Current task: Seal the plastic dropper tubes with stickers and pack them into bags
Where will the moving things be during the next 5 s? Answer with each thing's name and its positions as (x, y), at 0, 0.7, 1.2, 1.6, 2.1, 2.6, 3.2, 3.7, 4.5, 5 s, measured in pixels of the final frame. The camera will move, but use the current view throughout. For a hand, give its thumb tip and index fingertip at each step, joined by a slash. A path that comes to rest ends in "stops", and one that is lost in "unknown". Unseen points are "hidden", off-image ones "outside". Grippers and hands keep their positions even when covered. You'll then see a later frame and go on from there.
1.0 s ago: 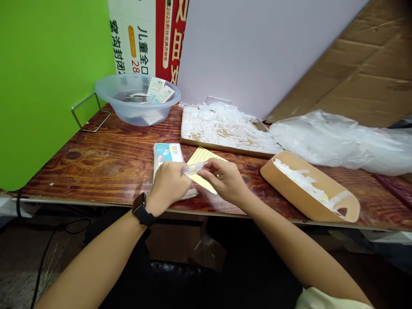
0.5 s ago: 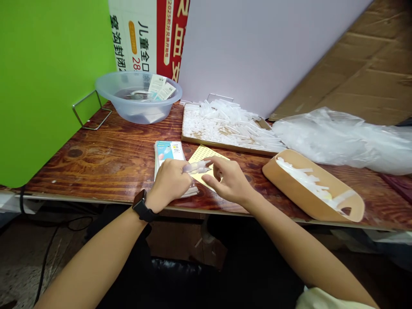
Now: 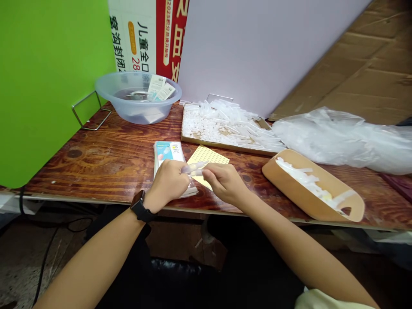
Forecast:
pair of translucent plastic dropper tubes: (194, 168) (195, 170) (196, 165) (191, 166) (200, 171) (201, 171) (199, 175) (199, 174) (201, 180) (186, 155)
left hand: (182, 177)/(180, 181) (181, 177)/(183, 182) (179, 170)/(181, 174) (176, 171)/(177, 175) (182, 174)/(184, 177) (182, 175)/(184, 178) (182, 178)/(185, 183) (182, 176)/(183, 177) (183, 179)/(185, 181) (194, 170)/(193, 168)
right hand: (201, 173)/(205, 179) (202, 170)/(208, 183) (203, 168)/(207, 169) (214, 165)/(212, 161) (208, 167)/(217, 177) (215, 166)/(221, 180) (211, 175)/(212, 177) (209, 163)/(216, 186) (211, 171)/(220, 192) (217, 169)/(212, 169)

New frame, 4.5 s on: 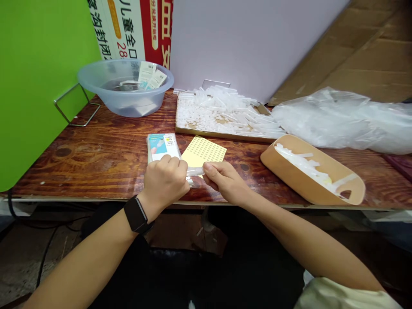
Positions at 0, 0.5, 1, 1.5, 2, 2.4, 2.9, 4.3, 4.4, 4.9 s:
pair of translucent plastic dropper tubes: (194, 172) (177, 147) (177, 144) (171, 144) (178, 149) (180, 153) (178, 154) (218, 197) (215, 211) (220, 157)
left hand: (176, 172)/(179, 174) (187, 162)/(186, 160) (190, 160)/(187, 156) (187, 150)/(184, 155) (191, 151)/(183, 139) (187, 150)/(183, 145) (186, 152)/(181, 146) (221, 202)/(230, 194) (219, 208)/(229, 207) (171, 189)/(173, 176)
right hand: (203, 162)/(214, 183) (212, 160)/(208, 160) (216, 167)/(215, 168) (215, 166)/(217, 168) (215, 162)/(217, 166) (200, 166)/(201, 171) (195, 164)/(200, 161) (202, 187)/(197, 185) (205, 195)/(198, 192) (226, 150)/(224, 153)

